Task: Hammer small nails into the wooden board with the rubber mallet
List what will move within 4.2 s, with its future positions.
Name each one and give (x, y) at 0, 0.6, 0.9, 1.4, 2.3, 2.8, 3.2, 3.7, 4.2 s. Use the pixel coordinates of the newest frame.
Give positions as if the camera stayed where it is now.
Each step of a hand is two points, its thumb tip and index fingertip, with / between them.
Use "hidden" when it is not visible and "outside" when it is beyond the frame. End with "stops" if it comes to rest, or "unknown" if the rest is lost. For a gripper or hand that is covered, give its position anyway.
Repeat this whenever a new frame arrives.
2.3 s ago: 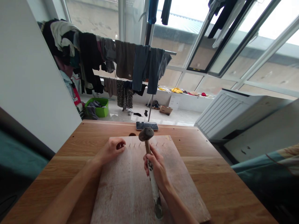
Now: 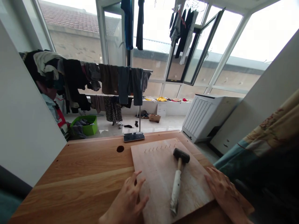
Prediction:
pale wooden board: (168, 174) (170, 176) (153, 180) (151, 182) stops
small metal nail: (145, 151) (145, 151) (145, 151) (130, 154) hidden hidden hidden hidden hidden
small metal nail: (174, 145) (174, 145) (174, 145) (161, 149) hidden hidden hidden hidden hidden
left hand: (143, 199)/(146, 182) (151, 196)/(152, 184) (123, 193)/(124, 187) (131, 155)/(131, 150) (142, 152)/(143, 151) (145, 149)/(146, 148) (134, 152)/(136, 148) (114, 211)/(117, 192) (116, 222)/(118, 198)
right hand: (210, 179)/(205, 170) (215, 188)/(208, 180) (200, 184)/(196, 179) (161, 149)/(158, 149) (147, 152)/(147, 153) (149, 150)/(147, 152) (145, 153)/(141, 152) (181, 172)/(178, 164) (182, 173)/(180, 164)

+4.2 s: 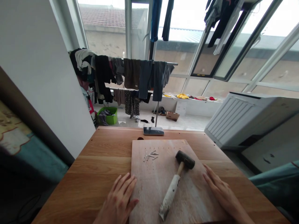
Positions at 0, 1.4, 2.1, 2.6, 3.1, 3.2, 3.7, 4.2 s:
rubber mallet with white handle: (177, 177) (177, 177) (177, 177) (150, 172) (115, 167) (109, 166) (110, 165) (114, 166)
pale wooden board: (167, 177) (150, 178) (156, 178) stops
left hand: (137, 200)/(139, 181) (115, 187)/(118, 177) (154, 177)/(149, 173) (149, 188)/(150, 187) unknown
right hand: (205, 176)/(202, 166) (188, 180)/(187, 173) (172, 182)/(170, 171) (179, 173)/(177, 168) (138, 153)/(136, 156) (137, 153)/(136, 155) (138, 146)/(133, 145) (138, 149)/(136, 148)

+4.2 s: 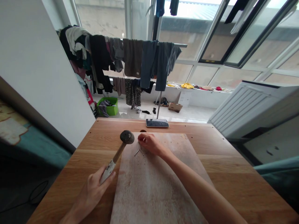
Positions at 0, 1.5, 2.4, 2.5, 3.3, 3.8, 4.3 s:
rubber mallet with white handle: (115, 160) (120, 152) (121, 152) (121, 151) (132, 150) (125, 149) (127, 152)
left hand: (115, 172)/(114, 172) (121, 163)/(120, 164) (121, 164)/(121, 165) (122, 164)/(122, 163) (132, 161)/(131, 164) (127, 162)/(126, 163) (128, 164)/(127, 167)
right hand: (141, 142)/(138, 141) (150, 149)/(142, 140) (145, 140)/(140, 134) (144, 140)/(141, 133) (153, 144)/(151, 141) (152, 144)/(150, 143) (151, 142)/(150, 141)

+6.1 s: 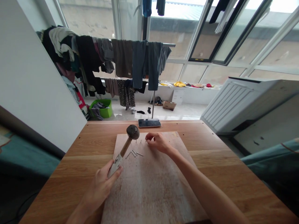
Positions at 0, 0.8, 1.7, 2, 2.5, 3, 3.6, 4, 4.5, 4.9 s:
rubber mallet with white handle: (122, 153) (134, 152) (127, 150) (124, 151) (129, 152) (134, 151) (140, 151) (122, 147) (125, 151) (128, 151)
left hand: (123, 166)/(122, 169) (133, 164)/(132, 168) (128, 162)/(126, 165) (126, 164)/(124, 165) (130, 166)/(127, 170) (135, 165)/(132, 170) (139, 164)/(137, 168) (127, 160)/(122, 163) (129, 164)/(124, 166) (131, 165)/(127, 169)
right hand: (149, 141)/(146, 141) (148, 142)/(147, 144) (144, 155)/(141, 153) (150, 150)/(146, 149) (154, 143)/(151, 141) (153, 141)/(150, 135) (153, 142)/(152, 135) (136, 154)/(134, 154) (146, 157)/(141, 155) (160, 139)/(158, 139)

